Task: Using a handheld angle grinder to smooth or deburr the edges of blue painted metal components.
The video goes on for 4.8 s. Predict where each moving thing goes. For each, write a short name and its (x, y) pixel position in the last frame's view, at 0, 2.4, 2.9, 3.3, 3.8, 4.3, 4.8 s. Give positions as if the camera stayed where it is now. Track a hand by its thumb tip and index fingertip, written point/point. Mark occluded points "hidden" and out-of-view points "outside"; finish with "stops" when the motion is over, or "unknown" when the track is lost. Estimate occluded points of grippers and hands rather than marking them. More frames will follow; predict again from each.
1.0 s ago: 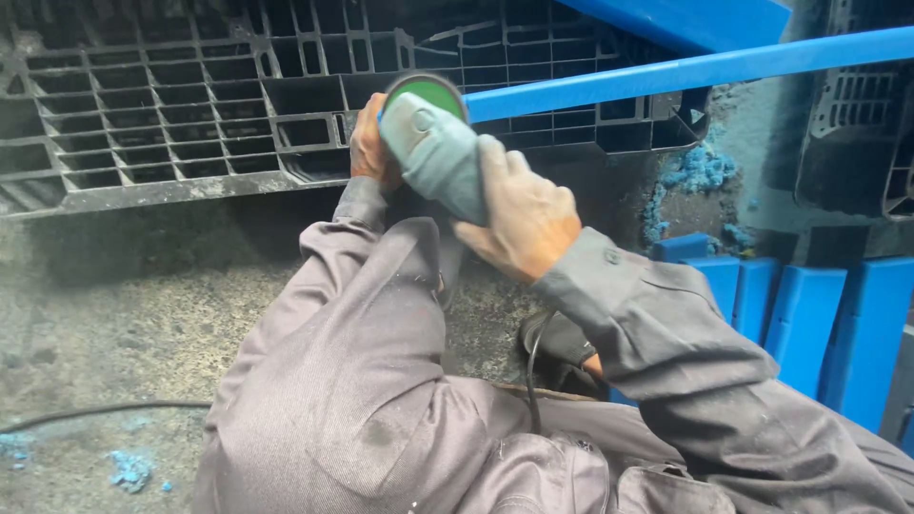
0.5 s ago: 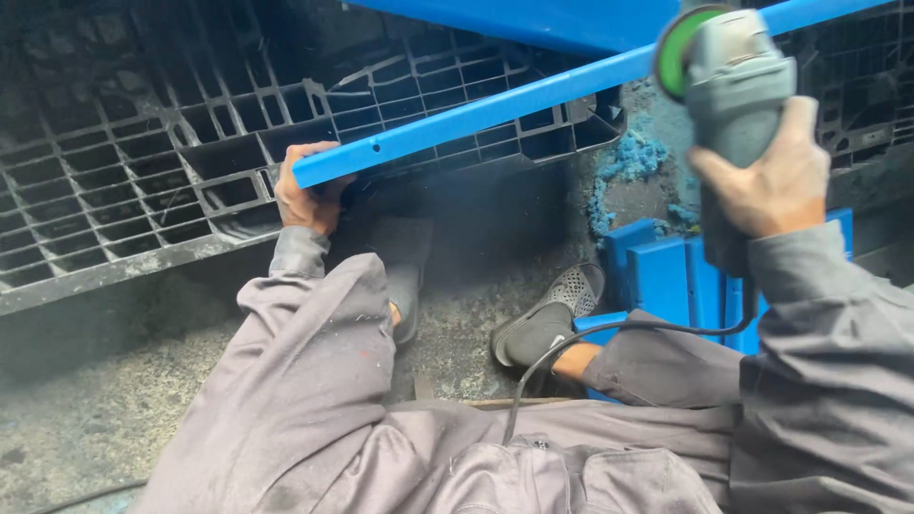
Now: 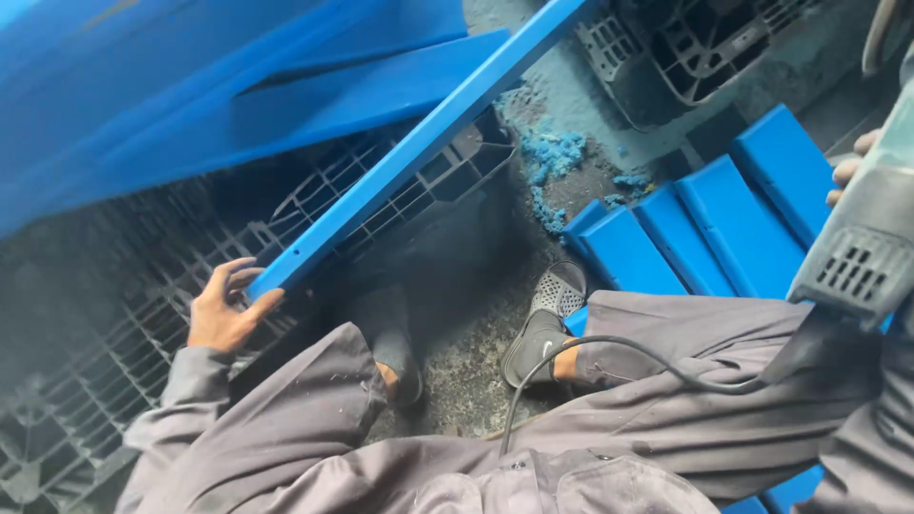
angle grinder with green disc: (874, 200) hidden hidden hidden (711, 238) (636, 247) (651, 236)
long tapered blue metal panel: (428, 136) (310, 278) (403, 224) (402, 261) (441, 236) (421, 238) (418, 227)
left hand: (284, 293)/(257, 260) (206, 362)/(188, 347) (415, 229)/(382, 165) (460, 268)/(462, 220) (451, 249)/(432, 228) (439, 251)/(413, 231) (435, 243)/(407, 225)

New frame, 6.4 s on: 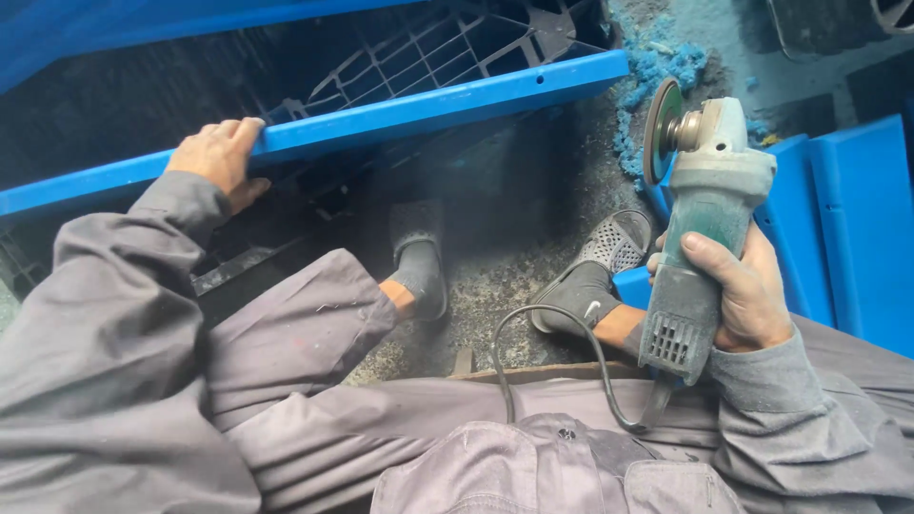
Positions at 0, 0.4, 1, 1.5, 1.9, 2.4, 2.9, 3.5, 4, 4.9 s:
angle grinder with green disc: (703, 221) (630, 223) (468, 184) (472, 178) (770, 137) (429, 180) (740, 150) (710, 144) (474, 191) (673, 153)
long tapered blue metal panel: (293, 140) (279, 188) (333, 166) (364, 160) (373, 167) (354, 161) (381, 158) (369, 158) (318, 170) (331, 165)
left hand: (269, 186)/(260, 129) (278, 213)/(259, 187) (339, 183)/(318, 168) (350, 184)/(325, 164) (349, 190)/(324, 173) (345, 180)/(315, 165) (350, 181)/(322, 169) (346, 183)/(318, 167) (251, 201)/(213, 196) (201, 204)/(203, 195)
right hand: (692, 239)/(688, 207) (611, 241)/(632, 196) (453, 232)/(493, 170) (469, 227)/(505, 162) (713, 162)/(796, 133) (435, 231)/(468, 162) (690, 169)/(767, 129) (675, 174)/(752, 130) (462, 236)/(498, 172) (636, 188)/(703, 141)

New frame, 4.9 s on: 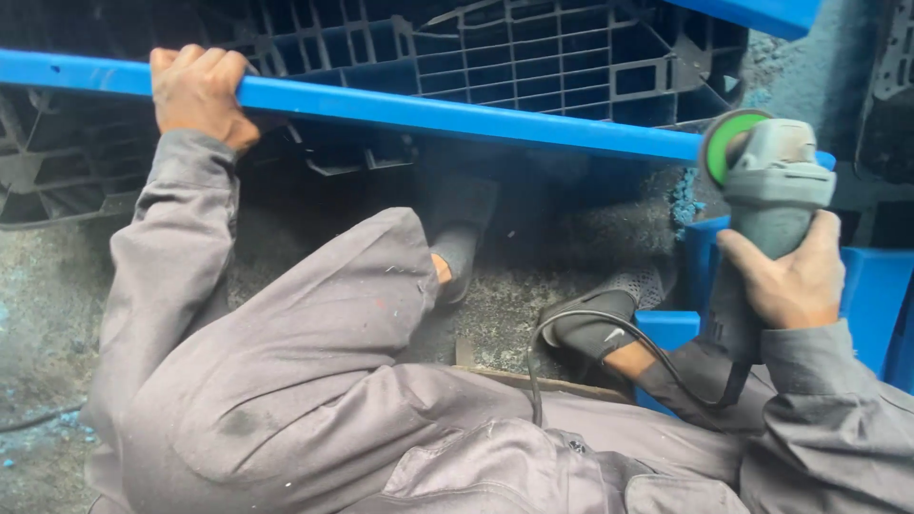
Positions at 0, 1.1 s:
angle grinder with green disc: (764, 221) outside
long tapered blue metal panel: (393, 110) (619, 48)
left hand: (228, 101)/(238, 92) (683, 61)/(716, 19)
right hand: (719, 242)/(791, 219) outside

